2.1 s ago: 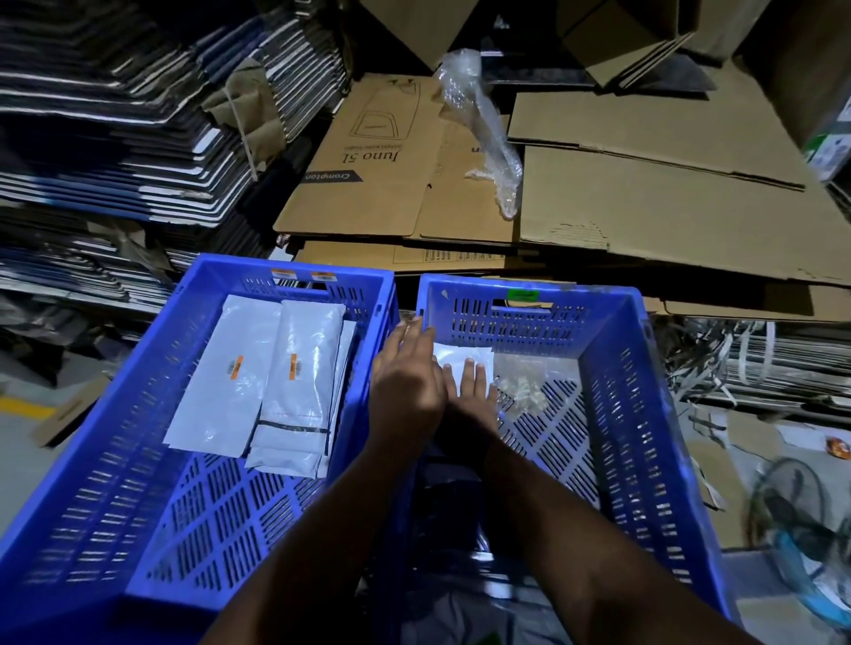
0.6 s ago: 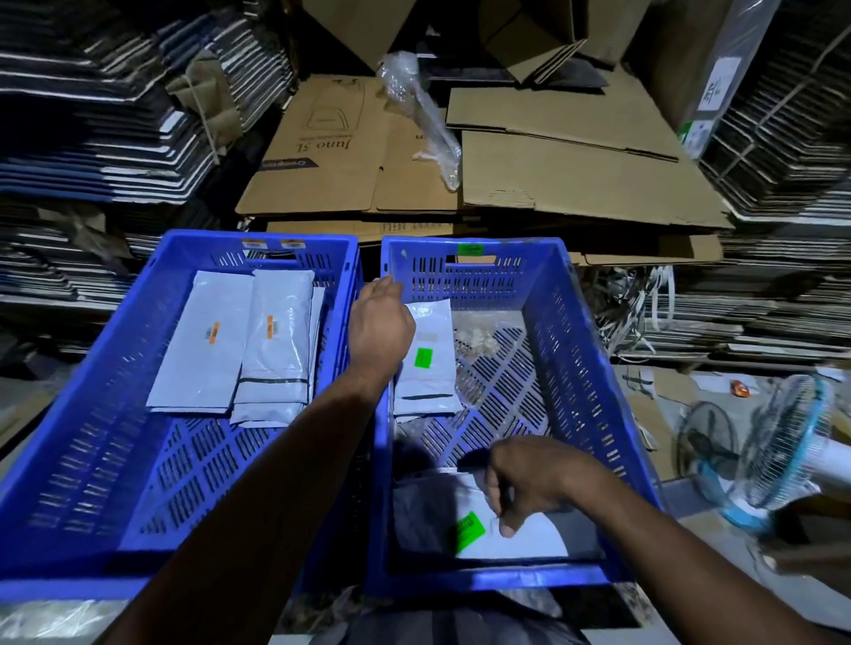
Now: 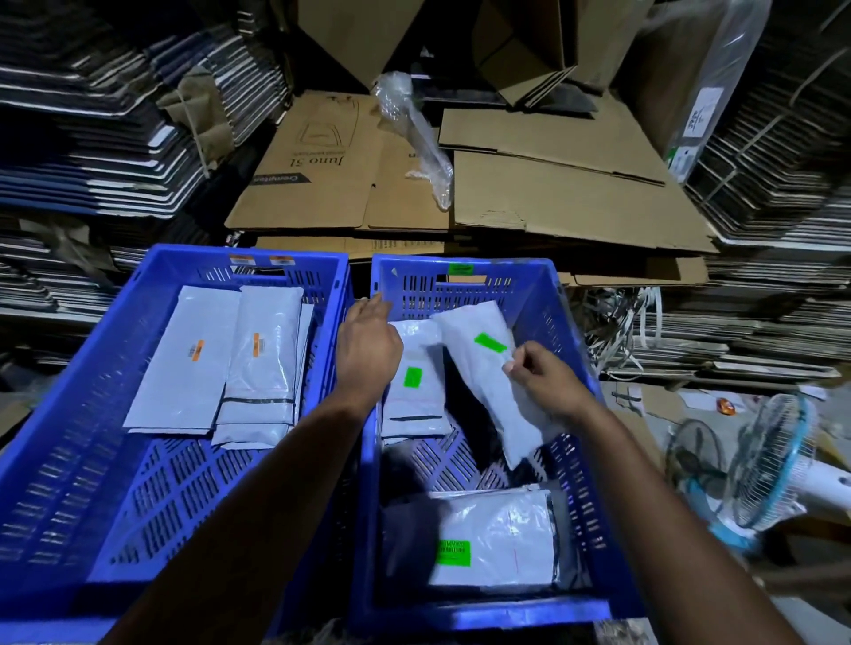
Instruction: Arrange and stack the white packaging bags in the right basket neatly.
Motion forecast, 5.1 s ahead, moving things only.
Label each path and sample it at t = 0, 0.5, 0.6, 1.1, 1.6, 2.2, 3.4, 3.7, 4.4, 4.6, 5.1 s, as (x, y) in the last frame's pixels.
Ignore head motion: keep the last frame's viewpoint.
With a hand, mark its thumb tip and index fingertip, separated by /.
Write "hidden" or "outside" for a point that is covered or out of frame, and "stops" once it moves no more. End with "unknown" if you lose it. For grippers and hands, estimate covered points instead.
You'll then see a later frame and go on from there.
white packaging bag with green sticker: (499, 379) (474, 376) (474, 376) (472, 375) (472, 375) (472, 375) (472, 375) (472, 375) hidden hidden hidden
white packaging bag with green sticker: (476, 541) (476, 541) (476, 541) (476, 541) (476, 541) (476, 541) (476, 541) (476, 541) (488, 404) (481, 372) (468, 379)
left hand: (383, 322)/(383, 298) (426, 355)/(424, 340) (427, 366)/(419, 362) (431, 368)/(427, 357) (427, 360)/(427, 338) (427, 364)/(423, 345) (425, 326)/(423, 285) (393, 346)/(386, 304) (378, 343)/(382, 292) (373, 342)/(381, 287) (368, 340)/(381, 283)
right hand: (507, 365)/(519, 373) (465, 360)/(472, 334) (455, 367)/(461, 337) (455, 376)/(454, 343) (457, 366)/(453, 329) (464, 362)/(460, 336) (480, 370)/(482, 353) (465, 453)/(464, 456) (511, 393)/(497, 387) (497, 360)/(485, 352) (479, 378)/(470, 358)

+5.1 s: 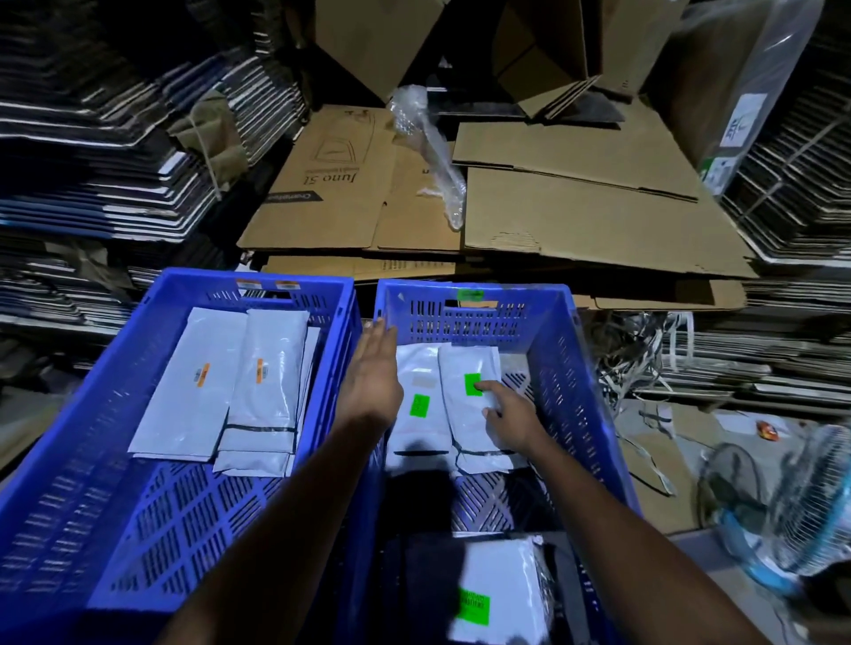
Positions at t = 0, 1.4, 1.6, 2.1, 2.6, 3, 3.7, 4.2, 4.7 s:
white packaging bag with green sticker: (479, 589) (479, 589) (479, 589) (479, 589) (479, 589) (479, 589) (479, 589) (477, 539) (418, 393)
left hand: (368, 372)/(383, 313) (375, 379)/(386, 330) (374, 375)/(388, 325) (372, 378)/(388, 333) (372, 373)/(391, 318) (372, 374)/(390, 321) (384, 364)/(386, 325) (381, 367)/(384, 330) (376, 364)/(381, 327)
right hand: (487, 410)/(479, 387) (449, 374)/(459, 352) (452, 370)/(460, 347) (450, 373)/(455, 350) (464, 412)/(467, 382) (459, 418)/(465, 386) (461, 538)/(479, 526) (486, 528)/(502, 507) (431, 379)/(441, 372)

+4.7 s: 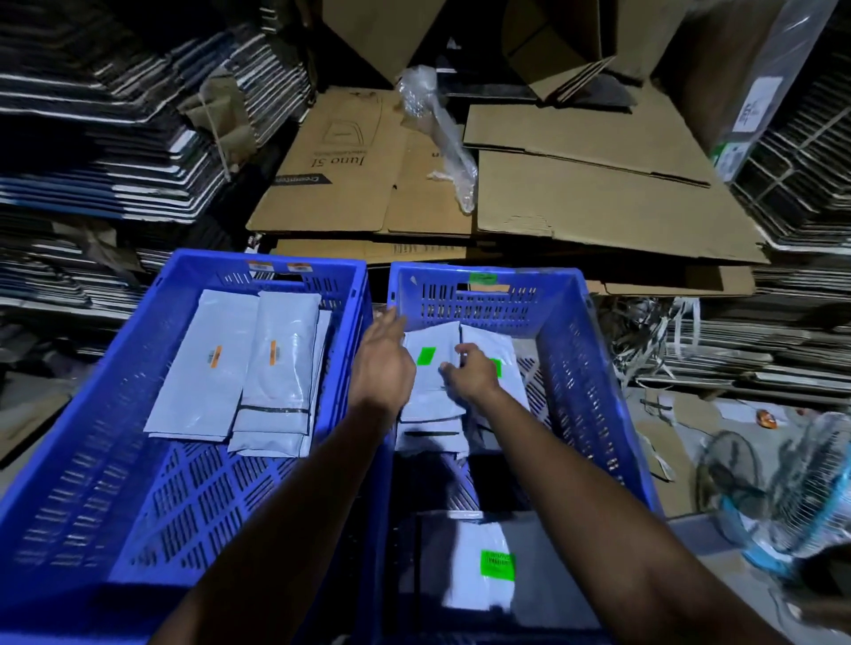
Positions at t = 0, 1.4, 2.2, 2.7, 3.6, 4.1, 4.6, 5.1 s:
white packaging bag with green sticker: (495, 565) (495, 565) (508, 450) (497, 386) stops
left hand: (392, 346)/(396, 309) (426, 337)/(397, 302) (426, 335)/(397, 304) (424, 333)/(396, 302) (430, 342)/(401, 315) (423, 334)/(399, 302) stops
right hand: (443, 362)/(453, 355) (440, 390)/(441, 380) (515, 419)/(522, 415) (504, 372)/(509, 360) (469, 375)/(471, 344) (486, 375)/(489, 370) (501, 559)/(492, 525) (503, 564)/(496, 544)

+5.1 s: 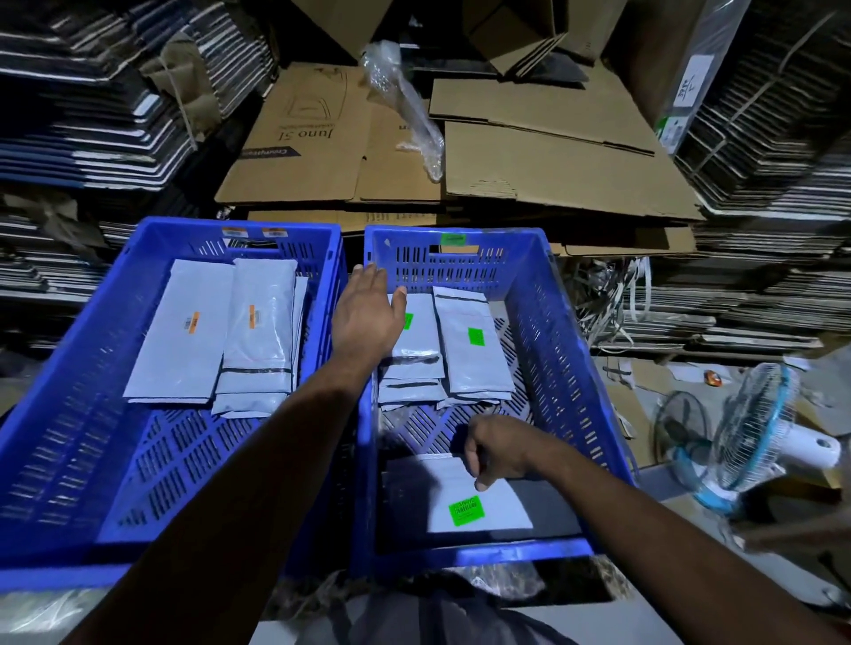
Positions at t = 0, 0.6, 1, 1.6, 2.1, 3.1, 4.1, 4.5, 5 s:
white packaging bag with green sticker: (471, 496) (469, 383) (411, 346) stops
white packaging bag with green sticker: hidden (464, 491) (464, 491) (464, 491) (464, 491) (475, 374) (476, 334) stops
left hand: (400, 285)/(377, 267) (389, 282)/(375, 265) (376, 290)/(372, 263) (378, 287)/(369, 256) (380, 291)/(372, 262) (387, 291)/(377, 262) (428, 344)/(426, 323) (427, 341)/(421, 317) (427, 334)/(418, 306)
right hand: (483, 491)/(476, 475) (482, 368)/(483, 361) (424, 330)/(426, 313) (394, 344)/(396, 317) (454, 423)/(459, 427) (507, 366)/(498, 346) (448, 330)/(449, 301) (449, 344)/(444, 313) (452, 328)/(450, 302)

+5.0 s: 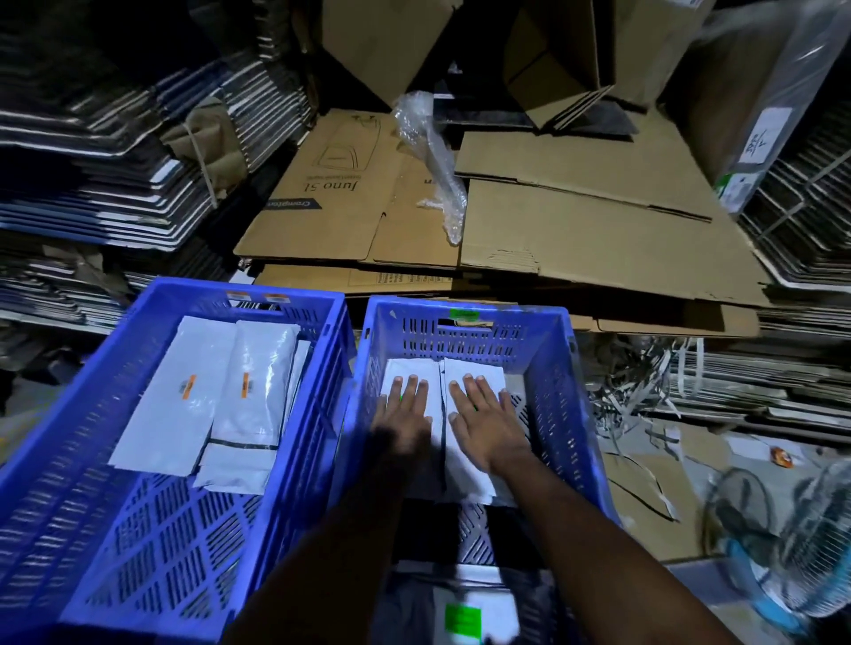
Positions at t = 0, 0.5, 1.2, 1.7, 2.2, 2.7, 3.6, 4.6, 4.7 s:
white packaging bag with green sticker: (465, 613) (465, 613) (455, 600) (420, 427) (415, 420) stops
left hand: (427, 415)/(422, 380) (395, 410)/(397, 364) (397, 404)/(376, 360) (386, 394)/(363, 357) (395, 399)/(365, 355) (397, 406)/(372, 364) (405, 406)/(378, 364) (398, 421)/(372, 374) (399, 415)/(371, 369)
right hand: (455, 412)/(457, 380) (455, 549)/(463, 539) (470, 600)/(474, 595) (435, 420)/(438, 428) (391, 431)/(396, 387) (380, 425)/(395, 385) (378, 398)/(394, 366) (377, 445)/(393, 393) (388, 448)/(393, 389)

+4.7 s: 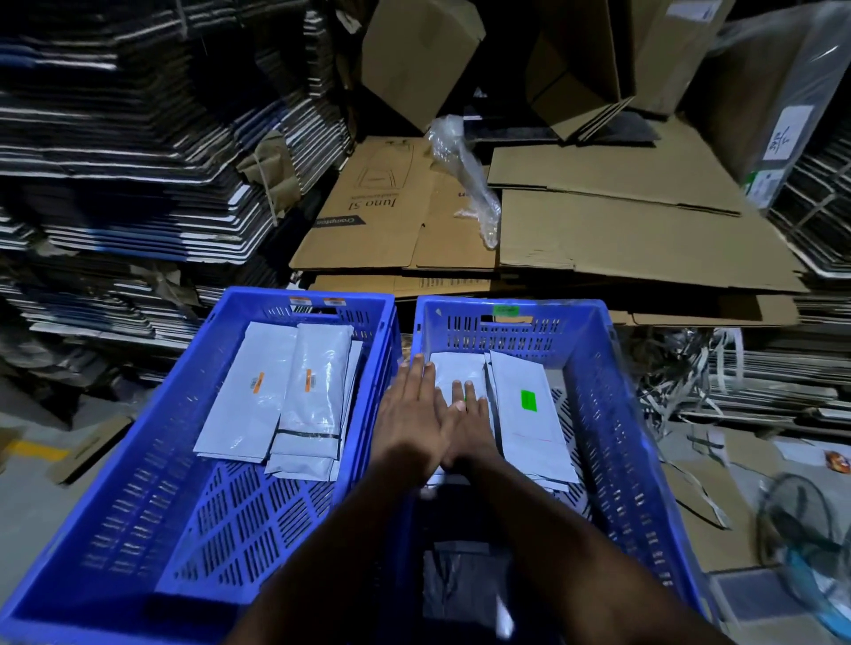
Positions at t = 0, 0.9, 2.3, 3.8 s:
white packaging bag with green sticker: (479, 588) (510, 603) (521, 416) (529, 418)
left hand: (455, 396)/(426, 357) (459, 400)/(432, 364) (489, 397)/(477, 385) (479, 419)/(465, 394)
right hand: (439, 436)/(442, 382) (524, 587)/(520, 568) (501, 399)/(499, 370) (522, 425)/(532, 403)

